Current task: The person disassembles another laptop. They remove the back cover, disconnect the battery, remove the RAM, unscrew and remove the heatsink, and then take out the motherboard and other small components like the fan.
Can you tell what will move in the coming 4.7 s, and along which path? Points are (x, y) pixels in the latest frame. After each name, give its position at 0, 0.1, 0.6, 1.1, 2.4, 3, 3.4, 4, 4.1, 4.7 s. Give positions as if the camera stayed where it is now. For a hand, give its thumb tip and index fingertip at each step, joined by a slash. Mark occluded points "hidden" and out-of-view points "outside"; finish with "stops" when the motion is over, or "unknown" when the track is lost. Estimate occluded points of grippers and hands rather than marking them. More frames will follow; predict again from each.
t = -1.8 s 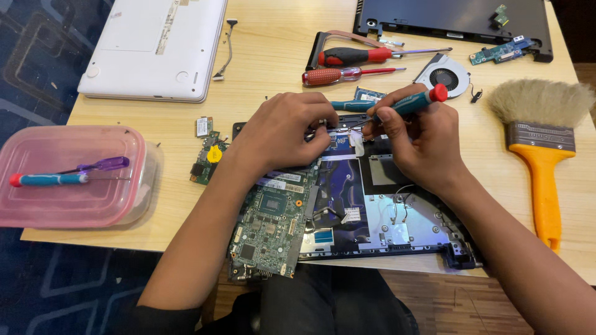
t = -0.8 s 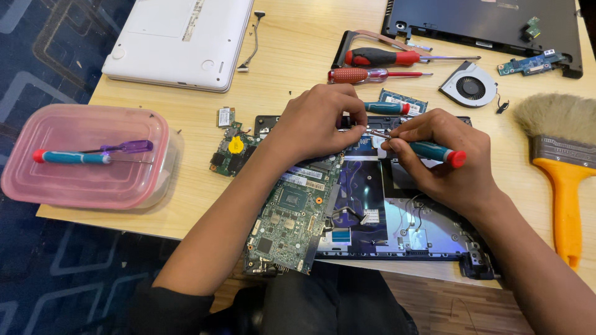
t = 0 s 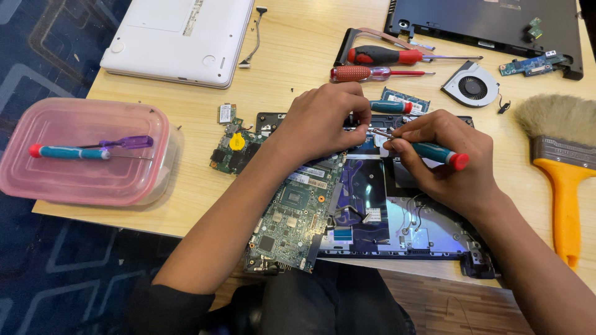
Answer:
teal precision screwdriver with red cap: (429, 151) (429, 151) (428, 151) (425, 156) (412, 174) (415, 171) (451, 122) (430, 93) (441, 83) (433, 90)
left hand: (360, 126)/(361, 128) (360, 126)/(361, 128) (360, 127)/(361, 129) (362, 129)/(359, 128) (349, 122)/(361, 120) (350, 124)/(359, 121) (349, 124)/(360, 121) (343, 112)/(358, 116) (344, 112)/(358, 117) (345, 116)/(357, 114)
right hand: (395, 143)/(407, 143) (394, 144)/(409, 144) (393, 144)/(407, 143) (392, 147)/(405, 146) (383, 162)/(398, 162) (385, 160)/(397, 155) (407, 116)/(424, 106) (392, 101)/(406, 91) (400, 93)/(417, 86) (402, 97)/(408, 100)

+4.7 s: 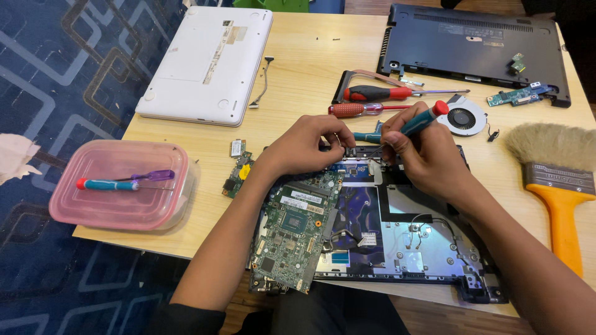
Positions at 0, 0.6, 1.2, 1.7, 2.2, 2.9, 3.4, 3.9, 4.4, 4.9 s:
teal precision screwdriver with red cap: (415, 125) (397, 141) (446, 114) (417, 134) (405, 162) (430, 167) (442, 159) (428, 184) (406, 171) (411, 170)
left hand: (340, 149)/(350, 147) (339, 149)/(350, 146) (341, 150)/(350, 147) (341, 149)/(350, 147) (340, 150)/(350, 147) (335, 149)/(349, 150) (366, 153)/(366, 146) (376, 160)/(372, 151) (372, 160)/(369, 157) (371, 161)/(366, 157)
right hand: (388, 131)/(394, 134) (372, 146)/(380, 143) (408, 121)/(415, 125) (392, 140)/(401, 142) (380, 165)/(390, 160) (398, 168)/(409, 164) (412, 152)/(416, 156) (394, 167)/(391, 156) (389, 156)/(394, 150) (389, 158)/(395, 152)

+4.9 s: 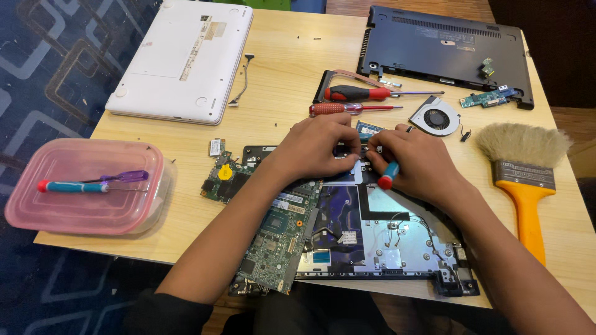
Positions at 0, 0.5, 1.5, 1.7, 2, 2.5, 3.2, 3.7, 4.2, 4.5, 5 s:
teal precision screwdriver with red cap: (392, 168) (436, 171) (392, 173) (392, 169) (386, 165) (381, 154) (387, 152) (389, 151) (393, 145) (405, 140) (404, 121)
left hand: (353, 159)/(348, 155) (355, 156)/(351, 156) (352, 159)/(352, 155) (351, 159)/(350, 156) (353, 158)/(350, 156) (351, 158)/(348, 156) (346, 152)/(347, 152) (347, 154)/(347, 152) (346, 154)/(347, 152) (348, 155)/(347, 152) (342, 142)/(346, 140)
right hand: (370, 156)/(376, 150) (395, 165)/(403, 163) (368, 162)/(362, 152) (368, 156)/(371, 151) (368, 158)/(373, 152) (371, 159)/(378, 155) (370, 149)/(378, 148) (371, 156)/(381, 154) (378, 158)/(383, 153) (385, 156)/(389, 147) (386, 119)/(389, 112)

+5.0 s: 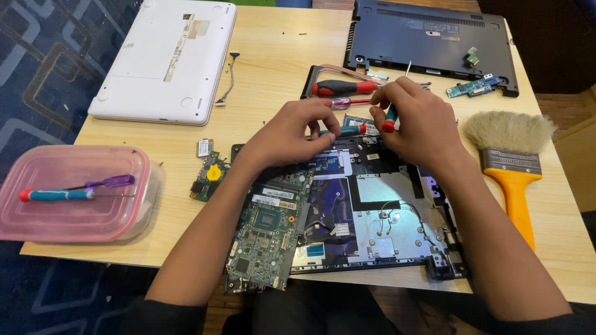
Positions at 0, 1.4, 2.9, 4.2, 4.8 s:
teal precision screwdriver with red cap: (392, 114) (384, 121) (358, 156) (392, 133) (366, 160)
green laptop motherboard: (262, 211) (269, 200) (289, 132) (323, 166) (312, 182)
left hand: (331, 138)/(335, 135) (319, 220)/(285, 170) (345, 148)/(295, 123) (285, 250)/(278, 245) (289, 256)/(284, 249)
right hand: (374, 112)/(377, 105) (375, 124)/(375, 114) (341, 158)/(326, 98) (356, 141)/(337, 135) (342, 168)/(326, 151)

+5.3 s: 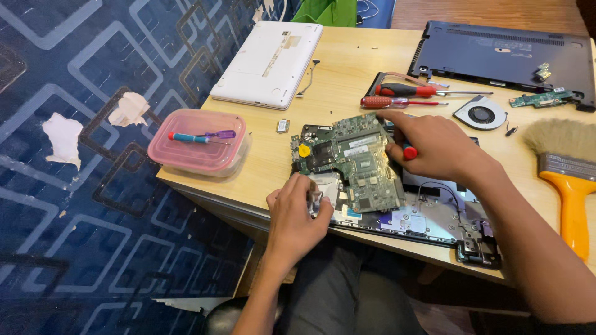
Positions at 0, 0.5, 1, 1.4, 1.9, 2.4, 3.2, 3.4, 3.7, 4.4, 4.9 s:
teal precision screwdriver with red cap: (406, 147) (427, 126) (403, 143) (405, 142) (400, 138) (396, 144) (399, 143) (398, 142) (396, 146) (401, 142) (397, 146)
left hand: (325, 202)/(316, 200) (318, 195)/(304, 195) (317, 196)/(310, 191) (314, 189)/(316, 177) (317, 184)/(300, 167) (312, 184)/(297, 164) (303, 181)/(299, 164) (303, 181)/(298, 163) (287, 172)/(294, 160) (292, 154)/(294, 154) (298, 152)/(297, 156)
right hand: (392, 148)/(383, 118) (408, 113)/(404, 98) (381, 140)/(381, 131) (391, 141)/(397, 133) (388, 140)/(395, 133) (381, 143)/(389, 134) (379, 145)/(394, 136) (374, 148)/(393, 138) (371, 154)/(392, 137) (371, 155)/(393, 139) (376, 158)/(395, 143)

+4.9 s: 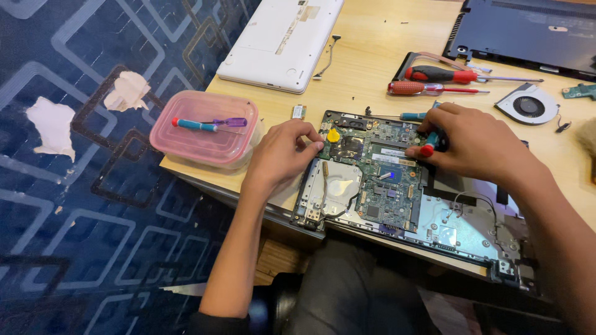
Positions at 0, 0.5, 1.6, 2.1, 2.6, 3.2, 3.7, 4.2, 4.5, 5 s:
teal precision screwdriver with red cap: (432, 140) (434, 140) (499, 97) (483, 133) (454, 141) (451, 146) (447, 143) (446, 145) (440, 147) (447, 143)
left hand: (319, 144)/(317, 148) (413, 211)/(389, 133) (411, 165)/(387, 139) (398, 160)/(383, 137) (402, 151)/(388, 134) stops
right hand: (407, 154)/(428, 137) (410, 156)/(427, 133) (479, 85)/(485, 84) (450, 148)/(445, 137) (434, 147)/(442, 138) (441, 151)/(438, 144) (433, 151)/(436, 139) (447, 150)/(438, 137) (451, 153)/(438, 139) (452, 149)/(438, 138)

